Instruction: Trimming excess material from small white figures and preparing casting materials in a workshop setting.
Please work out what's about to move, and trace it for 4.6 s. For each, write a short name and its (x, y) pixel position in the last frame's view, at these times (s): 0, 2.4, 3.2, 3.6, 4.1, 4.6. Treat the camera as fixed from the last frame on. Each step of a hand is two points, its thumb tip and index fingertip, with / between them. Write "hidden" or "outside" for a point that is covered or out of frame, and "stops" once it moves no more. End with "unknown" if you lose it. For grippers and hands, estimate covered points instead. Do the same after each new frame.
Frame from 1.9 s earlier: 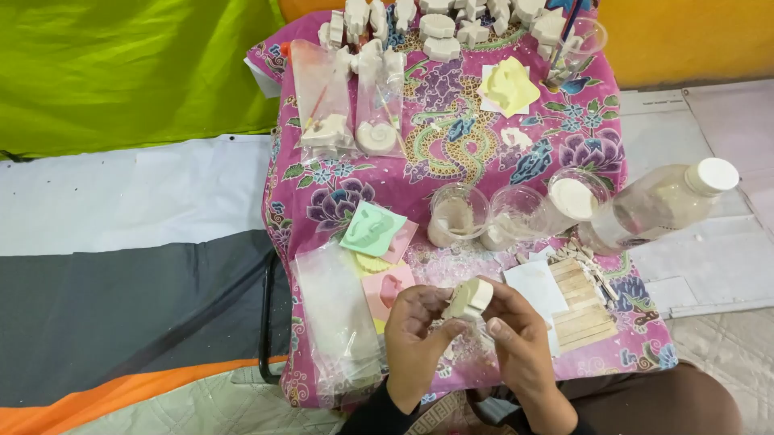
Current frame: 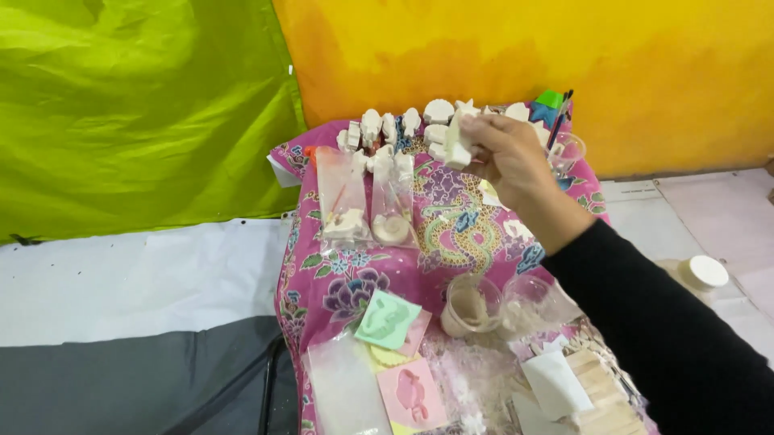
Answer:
white plaster figure: (457, 143) (416, 152) stops
white paper square: (556, 384) (556, 384) (556, 386) (585, 376) (585, 376) hidden
white paper square: (537, 418) (537, 418) (537, 418) (537, 418) (552, 426) (588, 372)
right hand: (467, 118)/(467, 123) (487, 179)/(499, 164) (563, 420)/(586, 384) (623, 397)/(639, 378) outside (630, 385)/(640, 368)

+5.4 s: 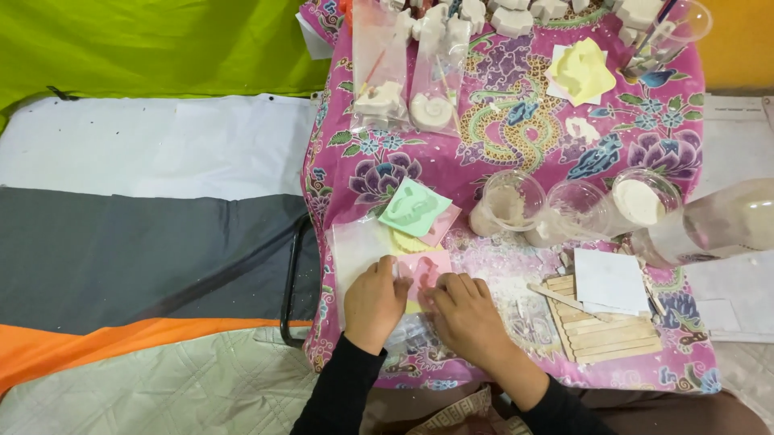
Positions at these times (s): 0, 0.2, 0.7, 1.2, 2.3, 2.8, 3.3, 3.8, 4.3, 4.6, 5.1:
pink mold with yellow corner: (423, 277) (423, 277) (453, 279) (478, 298) (477, 305) (459, 283) (409, 200) (399, 207) (400, 215) stops
green silicone mold: (414, 208) (414, 208) (414, 208) (418, 200) (419, 211) (431, 214) (440, 212) stops
yellow shell mold: (411, 242) (411, 242) (411, 245) (415, 237) (420, 261) (396, 228) (366, 231) (390, 266) (447, 291) (485, 295) (511, 293)
small pink silicone mold: (444, 225) (444, 225) (444, 225) (441, 224) (458, 239) (458, 239) (458, 239) (458, 239) (458, 239) (458, 239) hidden
left hand: (407, 279)/(393, 269) (403, 268)/(385, 247) (406, 251)/(390, 238) (431, 253)/(389, 221) (426, 239)/(399, 246) (374, 204)/(399, 216) (344, 206)/(357, 232) (367, 253)/(396, 254) (427, 270)/(451, 284) (450, 272)/(475, 291) (509, 265)/(479, 180)
right hand: (437, 305)/(431, 295) (430, 300)/(432, 296) (458, 307)/(454, 298) (478, 329)/(479, 316) (481, 334)/(483, 325) (470, 307)/(465, 304) (415, 229)/(408, 226) (409, 249)/(403, 224) (493, 291)/(476, 279) (511, 312)/(508, 296) (586, 270)/(595, 259)

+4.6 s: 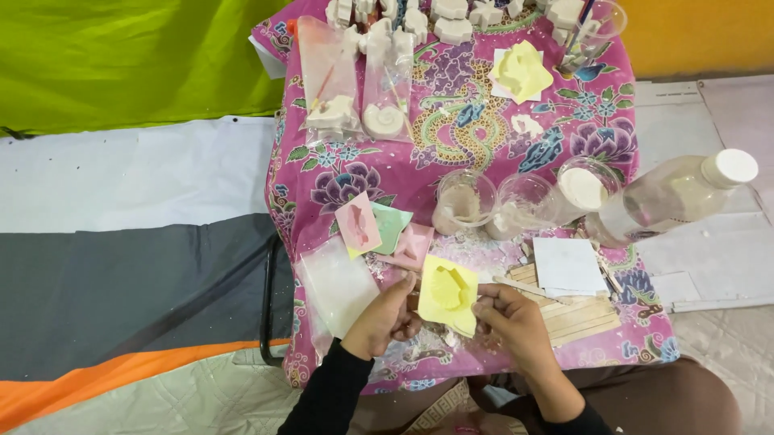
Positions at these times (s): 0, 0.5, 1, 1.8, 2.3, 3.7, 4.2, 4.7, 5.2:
yellow shell mold: (449, 294) (473, 290) stops
clear mixing cup with stick: (463, 202) (463, 202) (467, 207) (477, 223) (467, 219) stops
left hand: (414, 275)/(441, 291) (466, 262)/(431, 184) (484, 241)/(447, 180) (491, 251)/(476, 201) (482, 247)/(453, 196) (478, 250)/(451, 190) (483, 256)/(458, 196) stops
right hand: (477, 308)/(474, 292) (539, 259)/(546, 248) (537, 216)/(537, 211) (550, 207)/(543, 208) (542, 220)/(544, 215) (526, 216)/(526, 208) (546, 207)/(544, 218) (563, 201)/(550, 203) (612, 218)/(604, 214)

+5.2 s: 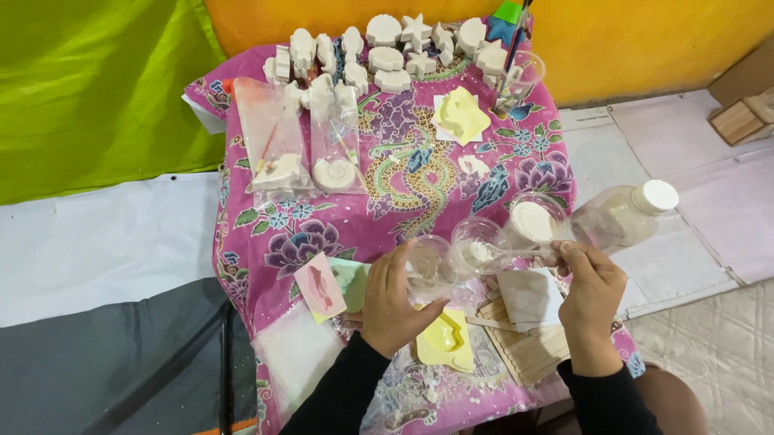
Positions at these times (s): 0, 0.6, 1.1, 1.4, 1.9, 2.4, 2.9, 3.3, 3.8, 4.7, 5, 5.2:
clear cup with powder residue: (476, 245) (476, 245) (476, 245) (476, 245) (476, 245) (477, 245) (474, 244) (474, 244) (474, 244) (477, 235) (485, 231) (485, 230)
clear plastic spoon: (502, 253) (454, 274) (510, 243) (491, 242) (485, 244) (487, 251) (492, 251) (498, 246) (446, 281) (478, 246) (483, 237) (484, 239)
right hand: (564, 248)/(555, 245) (493, 282)/(486, 282) (555, 231)/(549, 238) (493, 230)/(492, 235) (503, 239)/(497, 243) (503, 235)/(493, 239) (533, 235)/(523, 235) (571, 242)/(559, 245) (478, 297)/(469, 291) (508, 252)/(487, 239) (492, 262)/(487, 246) (492, 252)/(484, 240)

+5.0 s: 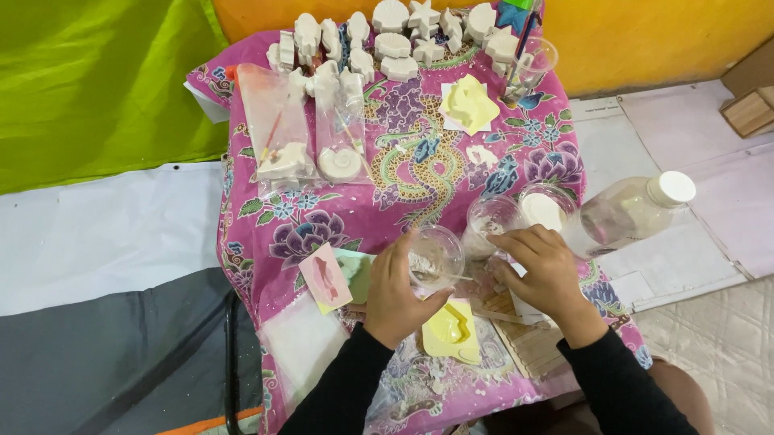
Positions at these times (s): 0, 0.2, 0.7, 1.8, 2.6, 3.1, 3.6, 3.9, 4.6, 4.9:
clear mixing cup with stick: (433, 257) (438, 262) (446, 266) (470, 275) (468, 273) (466, 273) (445, 269) (437, 267) (440, 273) (435, 266)
clear plastic spoon: (489, 231) (490, 233) (497, 219) (491, 225) (496, 230) (502, 235) (515, 233) (518, 229) (482, 271) (511, 227)
left hand: (453, 291)/(417, 231) (457, 294)/(422, 237) (458, 301)/(435, 241) (467, 313)/(472, 240) (463, 313)/(469, 233) (461, 312)/(468, 234) (455, 321)/(429, 223) (454, 305)/(415, 227) (456, 308)/(415, 229) (447, 303)/(405, 228)
right hand: (498, 257)/(493, 240) (498, 246)/(490, 234) (511, 211)/(511, 209) (502, 218)/(503, 217) (503, 230)/(501, 225) (523, 221)/(519, 215) (568, 232)/(569, 223) (589, 232)/(585, 227) (532, 295)/(529, 293) (541, 237)/(543, 228)

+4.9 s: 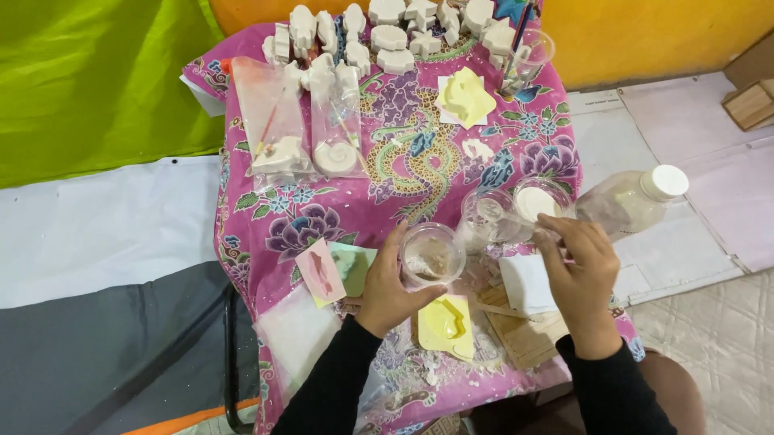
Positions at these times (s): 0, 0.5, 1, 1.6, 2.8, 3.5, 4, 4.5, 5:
yellow shell mold: (446, 325) (441, 321) (433, 358) stops
clear plastic water bottle: (622, 207) (622, 207) (622, 207) (622, 208) (611, 418) (538, 294) (527, 275) (519, 275) (513, 273)
white bottle cap: (668, 182) (668, 182) (668, 182) (670, 176) outside (404, 197) (383, 249) (383, 257) (381, 257)
left hand: (444, 292)/(403, 219) (436, 280)/(397, 219) (449, 300)/(415, 238) (458, 311)/(417, 240) (664, 413)/(749, 396) (401, 204)/(418, 184) (412, 258)/(407, 241) (416, 274)/(414, 256) (415, 274)/(414, 256)
right hand: (538, 227)/(540, 218) (455, 311)/(449, 289) (444, 340)/(440, 320) (573, 223)/(675, 188) (603, 370)/(618, 263) (534, 341)/(549, 251) (549, 330)/(532, 244) (551, 327)/(530, 244) (547, 320)/(525, 242)

